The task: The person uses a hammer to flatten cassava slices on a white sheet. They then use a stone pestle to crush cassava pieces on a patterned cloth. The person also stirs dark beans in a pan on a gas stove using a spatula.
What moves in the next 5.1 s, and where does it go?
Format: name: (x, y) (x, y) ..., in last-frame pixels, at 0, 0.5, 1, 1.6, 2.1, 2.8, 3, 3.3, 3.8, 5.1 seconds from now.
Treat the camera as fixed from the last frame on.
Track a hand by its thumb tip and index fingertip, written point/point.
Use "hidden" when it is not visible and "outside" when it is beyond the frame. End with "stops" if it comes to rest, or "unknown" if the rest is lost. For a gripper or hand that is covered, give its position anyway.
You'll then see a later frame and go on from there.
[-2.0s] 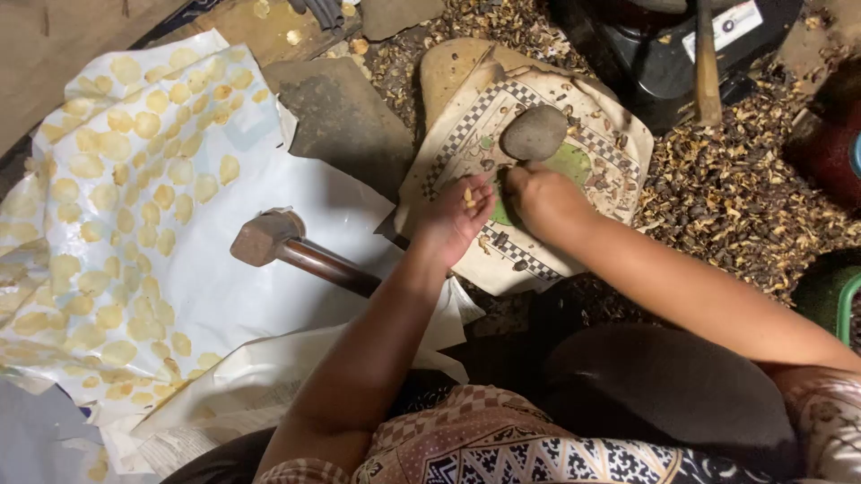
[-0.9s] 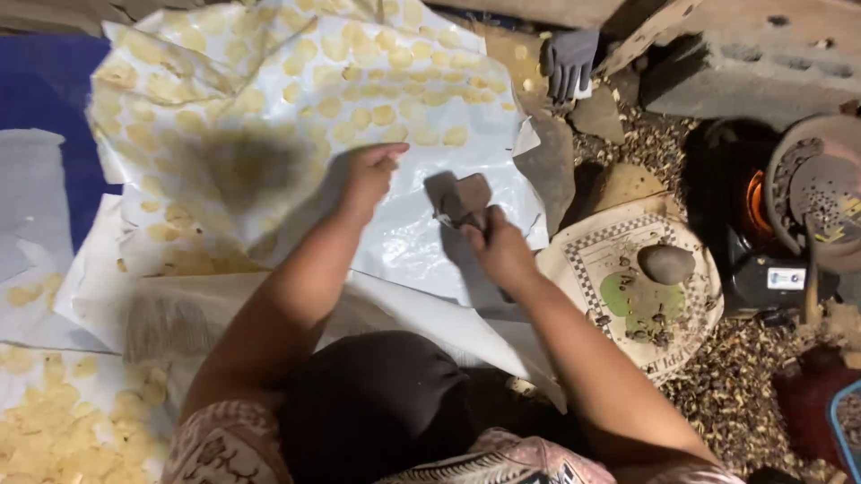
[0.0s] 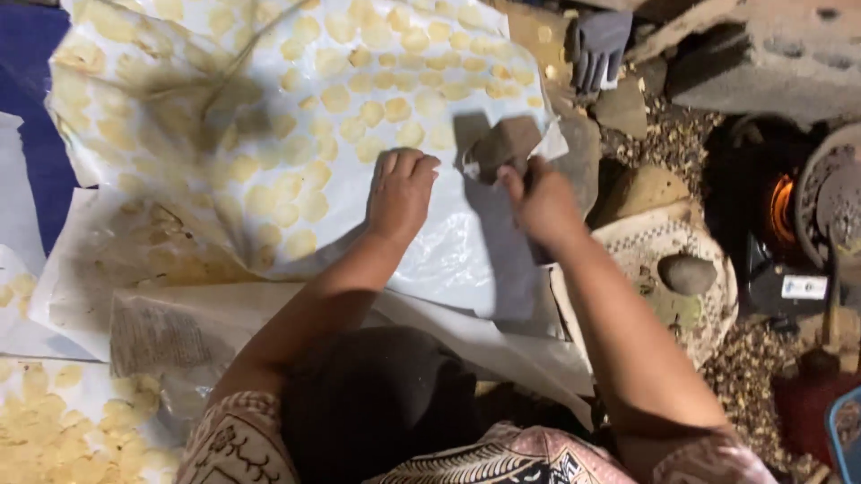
metal hammer with brown handle: (513, 159) (521, 140) (494, 145) (474, 160) (459, 169) (462, 128) (471, 141) (470, 125) (448, 156) (420, 153)
left hand: (439, 173)/(438, 162) (447, 175)/(444, 161) (433, 178)/(426, 177) (417, 184)/(413, 177) (410, 171)/(400, 173) (397, 184)/(394, 170) (401, 183)/(396, 170) (405, 175)/(401, 164) (379, 179)/(382, 175) (366, 171)/(359, 173)
right hand: (501, 174)/(523, 180) (511, 159)/(526, 169) (488, 162)/(511, 168) (466, 183)/(492, 181) (453, 193)/(477, 194) (455, 146)/(484, 148) (462, 165)/(493, 164) (470, 153)/(485, 170) (440, 183)/(472, 170) (410, 182)/(441, 181)

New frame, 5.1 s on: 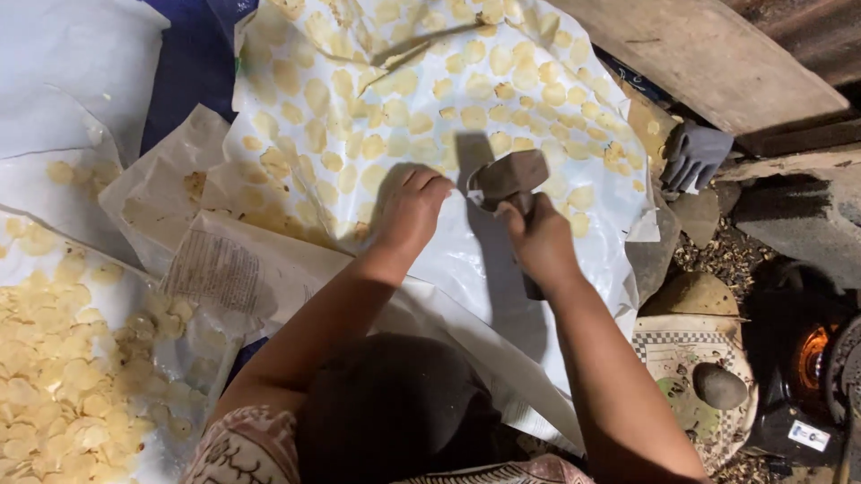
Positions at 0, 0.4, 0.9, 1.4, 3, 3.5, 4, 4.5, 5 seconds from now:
metal hammer with brown handle: (514, 187) (515, 172) (502, 169) (477, 197) (632, 296) stops
round grey stone pestle: (720, 386) (720, 386) (720, 386) (720, 386) (720, 386) (720, 386) (720, 386) (720, 386) (656, 361)
checkered-border cloth with apple print: (693, 394) (693, 394) (693, 394) (693, 394) (693, 394) (693, 394) (693, 394) (693, 394) (633, 383)
left hand: (455, 188)/(450, 187) (435, 184)/(435, 172) (433, 192)/(441, 186) (414, 178)/(416, 148) (356, 239)/(358, 193) unknown
right hand: (497, 209)/(520, 216) (502, 200)/(506, 214) (494, 193)/(511, 210) (473, 224)/(500, 222) (782, 416)/(781, 432) (826, 479)/(850, 469) (790, 443)/(793, 430) (782, 444)/(788, 434) (646, 371)/(665, 353)

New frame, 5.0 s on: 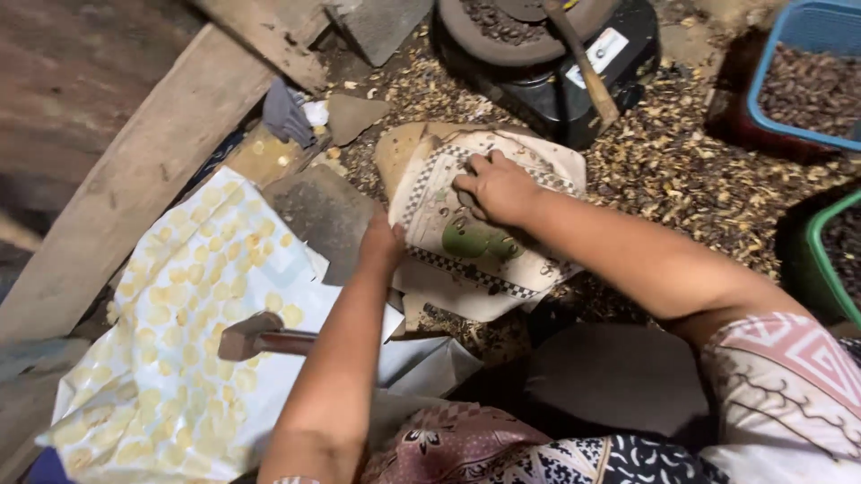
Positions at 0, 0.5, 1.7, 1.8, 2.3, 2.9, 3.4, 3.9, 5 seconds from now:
round grey stone pestle: (476, 187) (639, 65) (484, 242) stops
checkered-border cloth with apple print: (484, 229) (539, 191) (480, 233) stops
perforated spatula with wooden handle: (560, 20) (560, 20) outside outside (534, 27) (559, 18) (544, 27) (521, 16) (529, 36)
left hand: (404, 223)/(385, 208) (539, 165)/(529, 122) (468, 218)/(443, 192) stops
right hand: (476, 211)/(463, 181) (614, 96)/(626, 39) (608, 92)/(609, 48) (604, 94)/(602, 57) (616, 92)/(607, 74) (622, 112)/(629, 94) (631, 107)/(629, 90) (607, 93)/(603, 73) (614, 114)/(610, 91)

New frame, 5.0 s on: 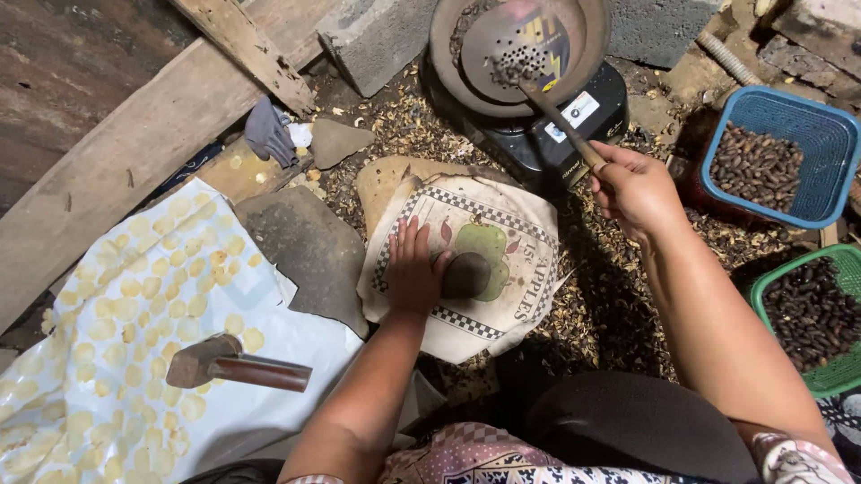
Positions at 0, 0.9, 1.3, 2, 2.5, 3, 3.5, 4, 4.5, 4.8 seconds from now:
round grey stone pestle: (467, 274) (467, 274) (467, 274) (467, 274) (467, 274) (467, 274) (493, 257) (485, 238) (491, 244) (465, 241)
perforated spatula with wooden handle: (530, 89) (524, 92) (498, 116) (578, 39) (517, 54) (521, 103) stops
left hand: (452, 254)/(428, 227) (454, 252)/(427, 225) (455, 252)/(418, 220) (447, 255)/(443, 242) (450, 252)/(439, 234) (427, 245)/(431, 232) (456, 252)/(451, 242) (466, 256)/(454, 232) (461, 245)/(453, 239) (449, 248)/(442, 229)
right hand: (601, 166)/(597, 143) (605, 170)/(598, 151) (625, 199)/(611, 174) (648, 120)/(641, 84) (576, 125)/(576, 106) (591, 128)/(595, 98) (494, 260)/(486, 244) (478, 257)/(477, 226) (483, 253)/(485, 223) (464, 252)/(457, 222)

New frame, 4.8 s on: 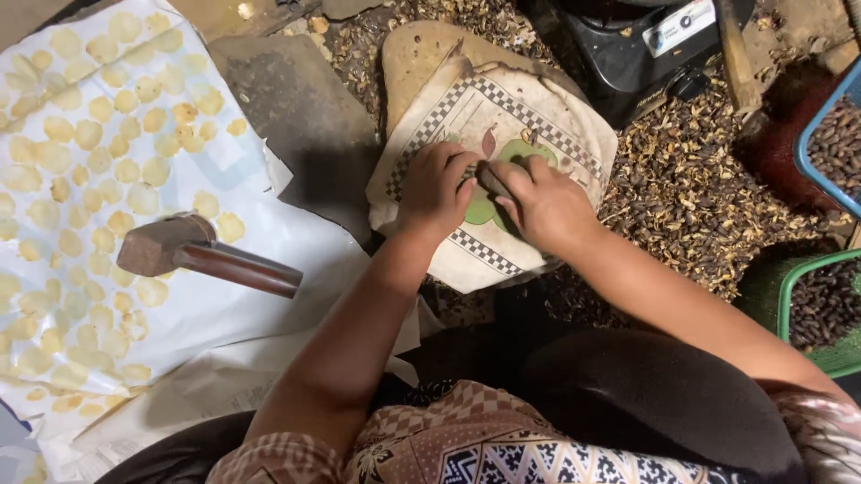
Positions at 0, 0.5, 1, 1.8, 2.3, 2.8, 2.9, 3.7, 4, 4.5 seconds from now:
round grey stone pestle: (498, 179) (504, 175) (498, 179) (510, 170) (499, 152) (490, 162) (478, 176) (465, 172) (484, 154) (469, 162)
left hand: (477, 183)/(477, 159) (478, 180)/(477, 172) (469, 174)/(479, 160) (478, 176)/(475, 159) (462, 177)/(459, 164) (467, 177)/(465, 162) (459, 175)/(460, 163) (457, 187)/(447, 161) stops
right hand: (503, 194)/(502, 156) (504, 196)/(508, 161) (509, 199)/(503, 161) (510, 187)/(513, 148) (497, 167)/(497, 132) (492, 185)/(494, 145) (485, 193)/(482, 153) (477, 191)/(469, 152) (484, 173)/(488, 137) (475, 183)/(475, 144)

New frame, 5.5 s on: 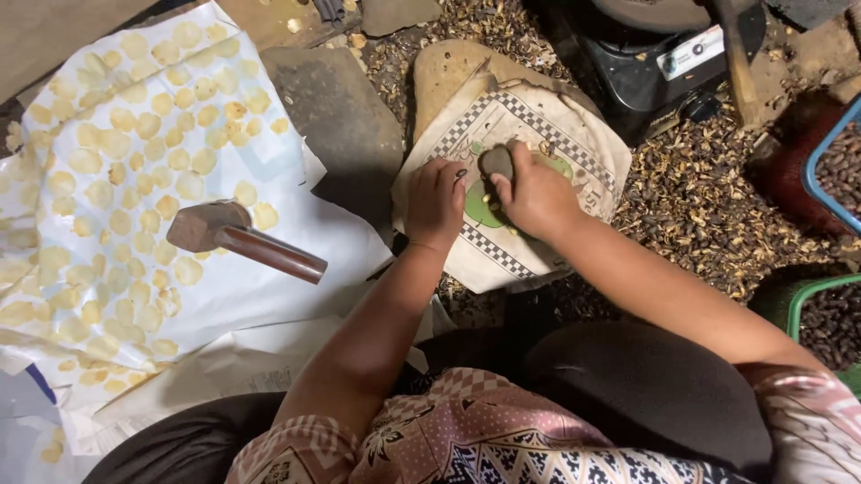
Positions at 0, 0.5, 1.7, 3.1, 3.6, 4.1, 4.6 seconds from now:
round grey stone pestle: (498, 165) (507, 176) (482, 167) (464, 155) (470, 169) (494, 166) (523, 199)
left hand: (465, 178)/(462, 164) (480, 185)/(471, 174) (457, 178)/(456, 164) (452, 191)/(446, 154) (509, 282)/(515, 271) (452, 292)/(443, 291) (451, 260)/(423, 242)
right hand: (500, 175)/(512, 146) (507, 193)/(509, 158) (488, 183)/(487, 143) (469, 173)/(467, 148) (477, 182)/(474, 151) (500, 180)/(504, 153) (519, 204)/(521, 199)

